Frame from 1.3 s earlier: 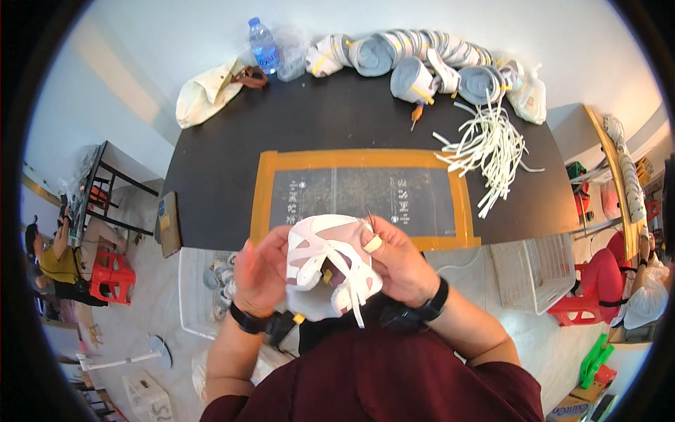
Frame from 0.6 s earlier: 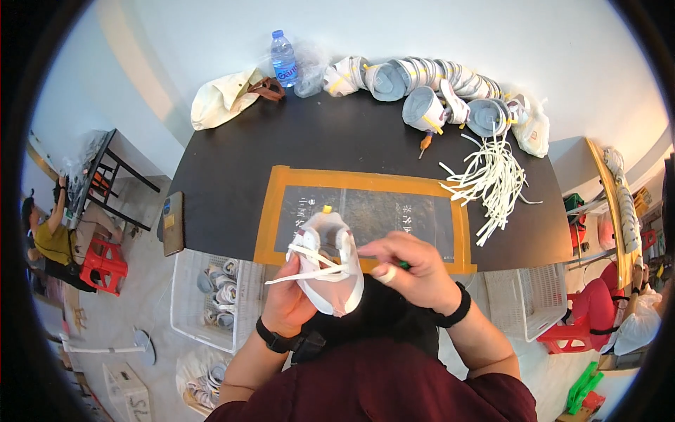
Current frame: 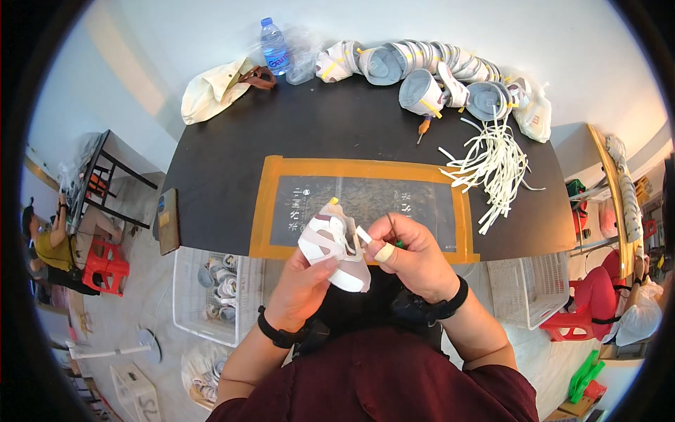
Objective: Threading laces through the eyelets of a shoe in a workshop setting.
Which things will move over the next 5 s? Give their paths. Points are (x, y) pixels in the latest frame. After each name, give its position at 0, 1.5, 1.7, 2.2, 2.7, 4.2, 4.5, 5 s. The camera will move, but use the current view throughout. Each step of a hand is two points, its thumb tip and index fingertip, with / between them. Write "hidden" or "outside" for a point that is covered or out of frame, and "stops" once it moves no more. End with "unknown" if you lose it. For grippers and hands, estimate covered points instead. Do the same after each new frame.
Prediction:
white and pink shoe upper: (333, 248) (339, 213) (340, 213) (339, 213) (339, 214) (341, 206) stops
white shoelace: (349, 243) (354, 220) (365, 225) (364, 224) (360, 227) (365, 212) stops
green-handled lacing hook: (397, 238) (375, 246) (368, 260) (371, 244) (367, 247) hidden hidden hidden
left hand: (334, 253)/(335, 223) (349, 236)/(344, 216) (349, 235)/(343, 215) (349, 237)/(344, 217) (348, 239)/(346, 220) (344, 233)/(345, 223) stops
right hand: (369, 250)/(371, 249) (373, 248)/(373, 240) (374, 264)/(372, 254) (373, 252)/(367, 235) (375, 251)/(374, 246) (357, 244)/(356, 234) (358, 240)/(359, 232) (356, 239)/(357, 230)

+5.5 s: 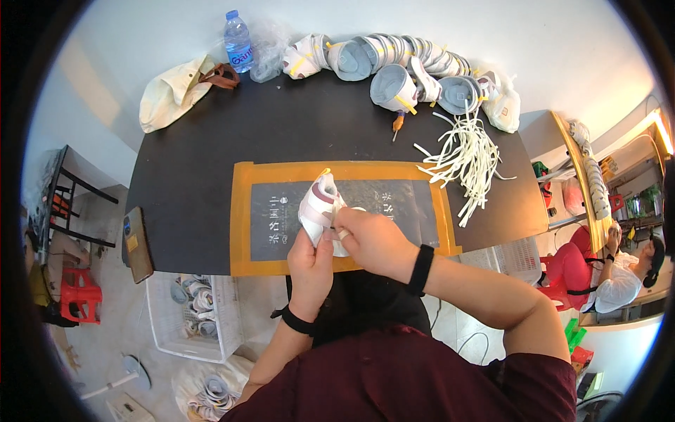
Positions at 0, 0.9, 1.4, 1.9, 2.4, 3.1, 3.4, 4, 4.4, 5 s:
white and pink shoe upper: (320, 208) (321, 210) (324, 218) (330, 249) (327, 247) (329, 256) (328, 256) (326, 252) (330, 273) (333, 264)
white shoelace: (342, 214) (346, 217) (340, 225) (336, 255) (334, 257) (333, 262) (335, 259) (334, 261) (336, 270) (346, 262)
green-handled lacing hook: (335, 229) (348, 258) (357, 279) (365, 247) (354, 251) (364, 250) (346, 249) (329, 250) (385, 221) (383, 267)
left hand: (326, 232)/(325, 219) (330, 237)/(332, 222) (324, 233)/(326, 217) (324, 259)/(320, 231) (325, 257)/(320, 235) (322, 267)/(317, 242) (322, 267)/(315, 242) (320, 270)/(316, 245) (301, 264)/(307, 240) (313, 239)/(328, 230)
right hand: (343, 236)/(342, 228) (344, 247)/(346, 239) (378, 280)/(376, 270) (348, 254)/(342, 249) (351, 254)/(352, 247) (352, 260)/(344, 254) (345, 260)/(340, 255) (349, 251)/(337, 237) (360, 243)/(350, 247) (367, 276)/(356, 271)

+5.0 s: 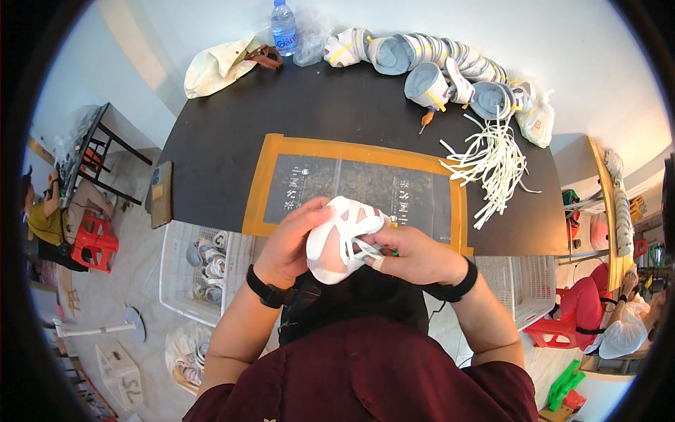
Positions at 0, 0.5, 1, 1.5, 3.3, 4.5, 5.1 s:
white and pink shoe upper: (340, 238) (335, 202) (319, 224) (327, 220) (327, 214) (339, 221) (326, 229)
white shoelace: (352, 238) (342, 207) (324, 237) (338, 232) (339, 215) (345, 211) (334, 224)
green-handled lacing hook: (388, 251) (377, 224) (351, 252) (363, 251) hidden hidden (393, 244)
left hand: (324, 210)/(341, 206) (328, 239)/(326, 224) (309, 217)/(310, 202) (310, 223)/(311, 217) (308, 208)/(313, 196) (296, 201)/(315, 200) (307, 241)/(312, 228)
right hand: (370, 256)/(361, 250) (346, 230)/(343, 222) (342, 252)/(333, 235) (342, 246)/(344, 233) (381, 216)/(381, 205) (380, 207)/(360, 207) (371, 234)/(374, 231)

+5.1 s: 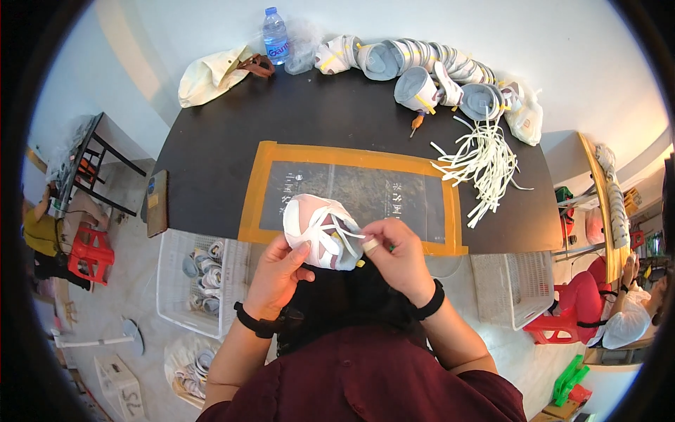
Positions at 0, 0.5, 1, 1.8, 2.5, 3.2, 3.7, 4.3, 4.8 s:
white and pink shoe upper: (322, 232) (322, 234) (326, 232) (309, 234) (308, 229) (308, 225) (313, 221) (314, 221) (324, 219)
green-handled lacing hook: (388, 245) (389, 239) (372, 228) (363, 230) (358, 237) (355, 239) hidden hidden hidden
left hand: (303, 244)/(308, 232) (307, 257)/(315, 245) (315, 264)/(320, 248) (312, 259)/(316, 246) (317, 256)/(316, 239) (319, 251)/(317, 234) (322, 245)/(319, 227) (325, 243)/(320, 227) (324, 243)/(323, 232)
right hand: (367, 236)/(369, 233) (369, 243)/(368, 238) (346, 243)/(343, 242) (337, 238)/(332, 236) (332, 237)/(332, 236) (330, 237)/(331, 237) (347, 259)/(341, 245) (349, 258)/(337, 242) (343, 241)/(338, 235)

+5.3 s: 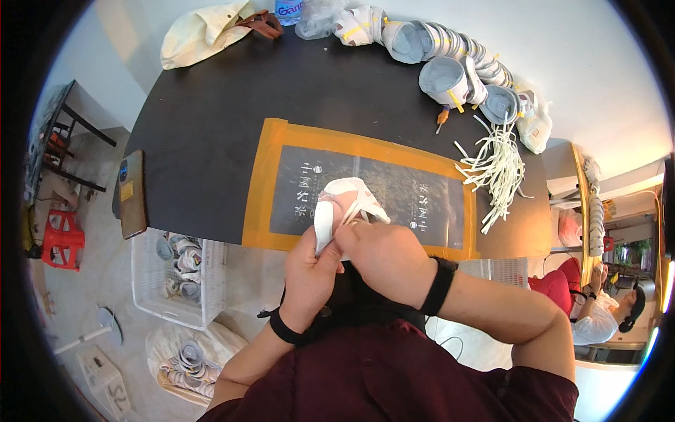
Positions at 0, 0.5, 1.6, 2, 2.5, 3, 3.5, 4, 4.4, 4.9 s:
white and pink shoe upper: (342, 209) (342, 208) (352, 236) (350, 237) (348, 233) (349, 233) (359, 267) (376, 285) (383, 271) (375, 256)
white shoelace: (360, 206) (357, 205) (358, 231) (359, 230) (356, 230) (362, 235) (378, 272) (387, 291) (390, 271) (390, 255)
green-handled lacing hook: hidden hidden (393, 260) (390, 256) (391, 260) (416, 241) (426, 243) (437, 245) (434, 275) (430, 306)
left hand: (339, 239)/(341, 225) (338, 236)/(340, 222) (354, 252)/(354, 236) (355, 251)/(354, 236) (350, 243)/(346, 228) (339, 254)/(336, 239) (353, 282)/(353, 262) (357, 290)/(359, 268) (376, 282)/(374, 260) (358, 272)/(356, 256)
right hand: (354, 247)/(353, 240) (347, 250)/(348, 239) (379, 259)/(367, 242) (377, 258)/(370, 245) (382, 266)/(376, 254) (420, 251)/(419, 237) (414, 278)/(406, 270) (437, 268)/(434, 261) (402, 288)/(404, 281) (407, 287)/(412, 274)

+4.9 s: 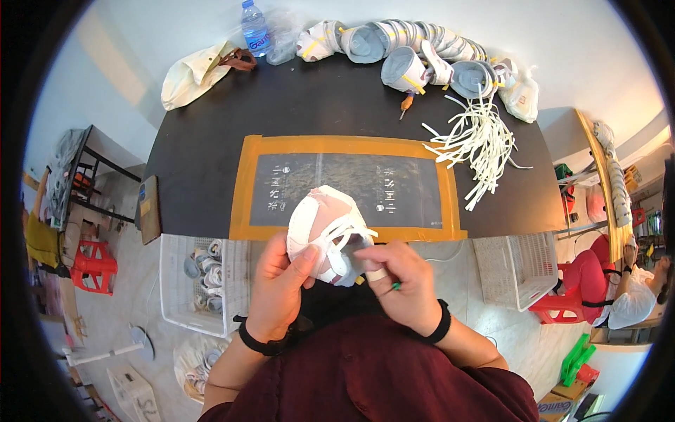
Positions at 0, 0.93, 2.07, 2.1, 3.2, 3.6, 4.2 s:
white and pink shoe upper: (328, 234) (332, 220) (342, 262) (342, 264) (314, 214) (305, 216) (302, 199)
white shoelace: (343, 232) (347, 213) (340, 249) (342, 253) (321, 213) (318, 221) (319, 199)
green-handled lacing hook: (393, 285) (366, 258) (389, 239) (389, 238) (370, 275) (347, 218) (342, 210)
left hand: (309, 248)/(312, 236) (327, 229)/(330, 220) (313, 236)/(331, 232) (313, 238)/(330, 233) (281, 216)/(289, 210) (278, 226)/(282, 220) (300, 227)/(301, 211)
right hand: (367, 265)/(367, 250) (352, 254)/(348, 238) (375, 246)/(350, 244) (374, 248)/(350, 248) (344, 277)/(342, 275) (320, 232)/(318, 208) (313, 228)/(315, 198)

